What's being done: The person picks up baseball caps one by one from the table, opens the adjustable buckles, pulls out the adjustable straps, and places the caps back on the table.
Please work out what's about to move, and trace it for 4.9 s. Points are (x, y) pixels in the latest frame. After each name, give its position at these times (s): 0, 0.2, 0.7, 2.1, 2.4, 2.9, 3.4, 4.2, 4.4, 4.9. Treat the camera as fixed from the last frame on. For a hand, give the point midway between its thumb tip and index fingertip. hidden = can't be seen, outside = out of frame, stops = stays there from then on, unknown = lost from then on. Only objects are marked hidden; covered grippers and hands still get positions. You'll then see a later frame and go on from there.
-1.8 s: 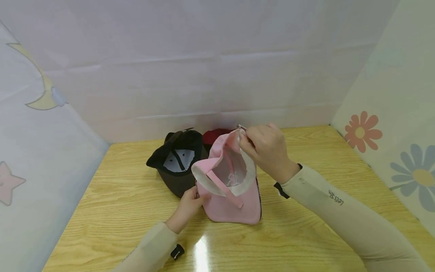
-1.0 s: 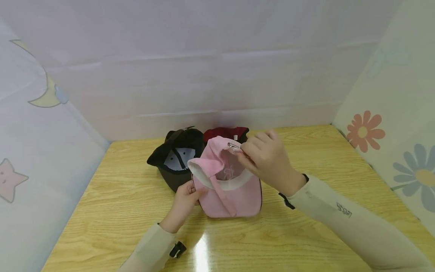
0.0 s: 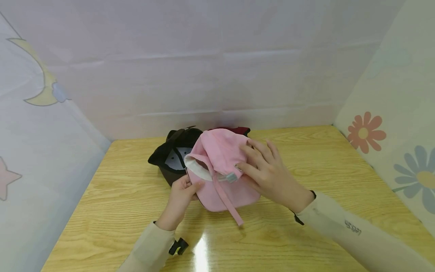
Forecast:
pink baseball cap: (224, 170) (222, 168) (222, 167) (236, 167) (241, 165) (249, 161) (257, 159) (267, 155) (271, 154) (278, 153)
right hand: (245, 169) (248, 167) (258, 172) (267, 186) (272, 184) (279, 180) (286, 178) (295, 176) (298, 175) (304, 174)

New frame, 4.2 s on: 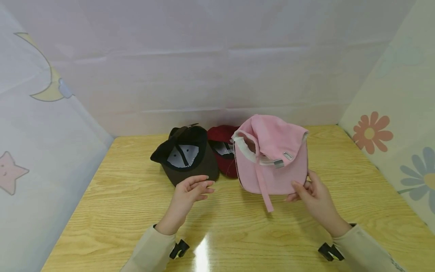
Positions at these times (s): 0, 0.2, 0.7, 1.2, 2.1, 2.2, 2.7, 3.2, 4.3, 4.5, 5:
pink baseball cap: (271, 155) (275, 154) (282, 153) (289, 153) (298, 151) (299, 151) (303, 150) (308, 149) (303, 153) (302, 153) (300, 156)
left hand: (211, 181) (211, 181) (210, 182) (207, 182) (202, 183) (201, 183) (196, 184) (191, 182) (176, 180) (173, 180) (172, 180)
right hand: (299, 177) (302, 176) (308, 174) (313, 175) (321, 172) (322, 172) (325, 170) (329, 169) (325, 168) (323, 168) (320, 170)

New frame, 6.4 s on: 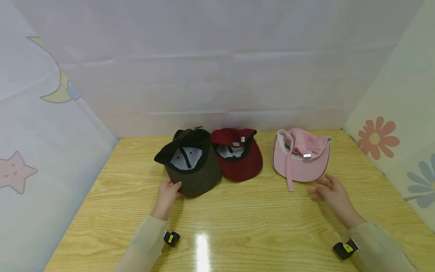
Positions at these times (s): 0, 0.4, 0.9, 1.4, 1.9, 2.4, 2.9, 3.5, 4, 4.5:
dark brown baseball cap: (190, 162) (189, 163) (190, 162) (193, 160) (195, 159) (199, 159) (203, 159) (209, 160) (214, 161) (218, 162)
left hand: (184, 180) (182, 181) (182, 182) (185, 181) (187, 181) (190, 180) (194, 182) (198, 182) (201, 182) (203, 183)
right hand: (329, 180) (325, 182) (320, 184) (314, 184) (309, 184) (302, 183) (296, 182) (288, 180) (278, 179) (270, 178)

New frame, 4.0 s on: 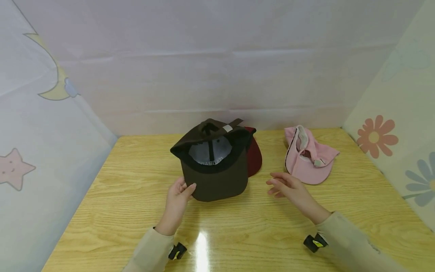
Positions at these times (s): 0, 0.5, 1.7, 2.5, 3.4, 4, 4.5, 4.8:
dark brown baseball cap: (213, 159) (217, 160) (233, 162) stops
left hand: (200, 181) (203, 182) (211, 183) (212, 183) (202, 173) (229, 183) (237, 180) (239, 180)
right hand: (277, 178) (269, 176) (262, 178) (263, 179) (264, 179) (263, 180) stops

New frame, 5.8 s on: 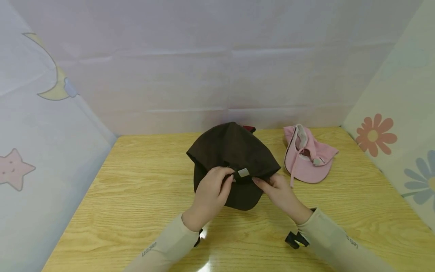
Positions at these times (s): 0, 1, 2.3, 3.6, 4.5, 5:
dark brown baseball cap: (230, 165) (229, 169) (235, 170) (243, 174) (244, 181) (246, 183)
left hand: (239, 176) (231, 166) (224, 151) (226, 157) (230, 158) (235, 163)
right hand: (259, 184) (256, 181) (254, 139) (249, 142) (251, 145) (248, 149)

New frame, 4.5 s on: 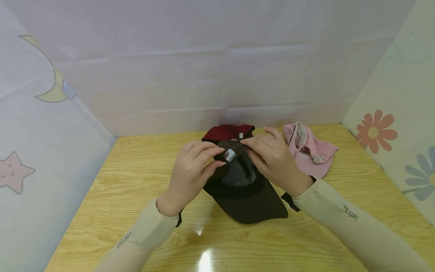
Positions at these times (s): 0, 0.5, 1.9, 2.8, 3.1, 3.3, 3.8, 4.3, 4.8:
dark brown baseball cap: (243, 181) (245, 182) (241, 185) (237, 178) (234, 180) (234, 181) (232, 184) (229, 186) (228, 186)
right hand: (249, 144) (247, 148) (248, 148) (248, 148) (246, 146) (243, 149) (245, 152) (245, 157) (242, 155)

